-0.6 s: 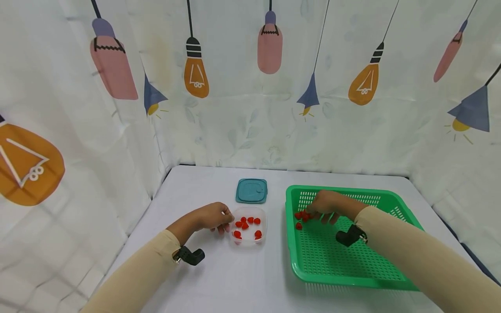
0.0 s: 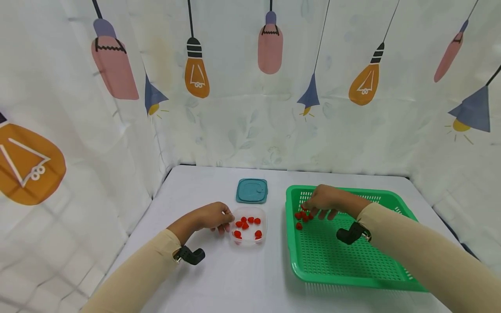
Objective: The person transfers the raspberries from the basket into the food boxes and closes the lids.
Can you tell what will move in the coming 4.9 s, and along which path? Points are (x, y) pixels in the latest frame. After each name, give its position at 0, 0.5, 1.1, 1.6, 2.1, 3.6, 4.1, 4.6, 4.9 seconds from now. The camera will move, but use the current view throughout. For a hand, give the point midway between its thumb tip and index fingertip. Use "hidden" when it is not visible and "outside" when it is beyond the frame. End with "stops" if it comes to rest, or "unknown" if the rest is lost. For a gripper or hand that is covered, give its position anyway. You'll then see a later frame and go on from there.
red raspberry: (303, 208) (301, 202) (296, 198) (286, 194) (277, 197) (250, 235) stops
right hand: (299, 211) (296, 207) (291, 201) (282, 199) (273, 201) (268, 206) (284, 208) (290, 214) (294, 218)

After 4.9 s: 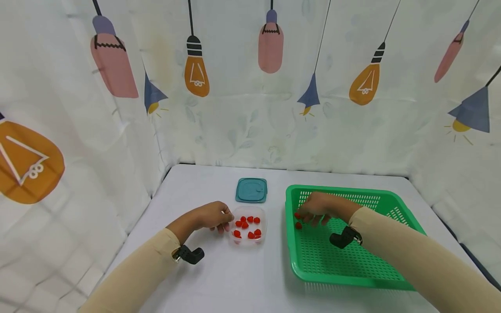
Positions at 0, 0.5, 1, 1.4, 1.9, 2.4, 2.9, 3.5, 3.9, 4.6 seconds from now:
red raspberry: (298, 225) (298, 225) (298, 225) (298, 226) (298, 225) (301, 218) (301, 213) (298, 202) (295, 198) (279, 195)
right hand: (293, 218) (296, 224) (295, 228) (294, 229) (295, 229) (297, 222) (296, 214) (292, 205) (290, 202) (273, 198)

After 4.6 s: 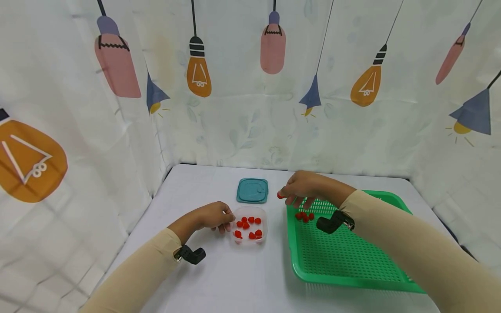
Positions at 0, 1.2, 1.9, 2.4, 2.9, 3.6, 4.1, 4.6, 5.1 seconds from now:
red raspberry: (280, 196) (247, 221) stops
right hand: (274, 199) (262, 207) (286, 205) (297, 208) (305, 212) (308, 219) stops

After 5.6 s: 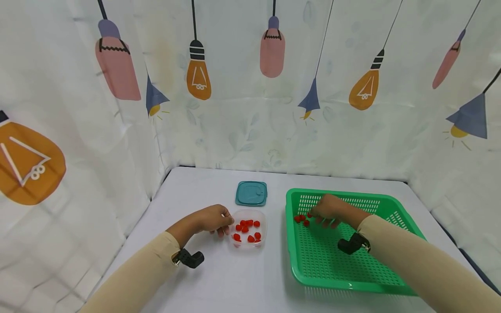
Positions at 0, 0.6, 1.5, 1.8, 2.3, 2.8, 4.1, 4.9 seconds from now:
red raspberry: (309, 215) (306, 209) (291, 200) (283, 200) (267, 204) (249, 233) stops
right hand: (305, 217) (302, 210) (287, 203) (278, 202) (261, 207) (253, 211) (284, 208) (298, 213)

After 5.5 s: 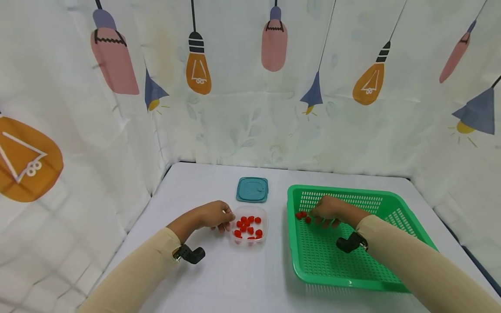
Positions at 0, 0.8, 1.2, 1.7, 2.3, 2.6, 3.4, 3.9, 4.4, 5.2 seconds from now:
red raspberry: (308, 220) (307, 221) (307, 220) (308, 212) (305, 203) (302, 200) (282, 198) (266, 204) (252, 225) (252, 225)
right hand: (306, 220) (303, 225) (303, 225) (301, 216) (299, 207) (296, 203) (277, 202) (260, 207) (256, 211) (280, 206)

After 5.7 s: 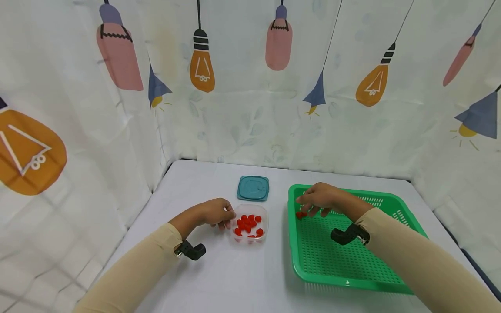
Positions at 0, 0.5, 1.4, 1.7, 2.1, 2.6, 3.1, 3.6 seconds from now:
red raspberry: (303, 214) (303, 214) (303, 214) (303, 214) (303, 215) (305, 214) (304, 208) (304, 200)
right hand: (292, 205) (299, 211) (301, 219) (300, 220) (301, 221) (301, 220) (299, 211) (300, 203)

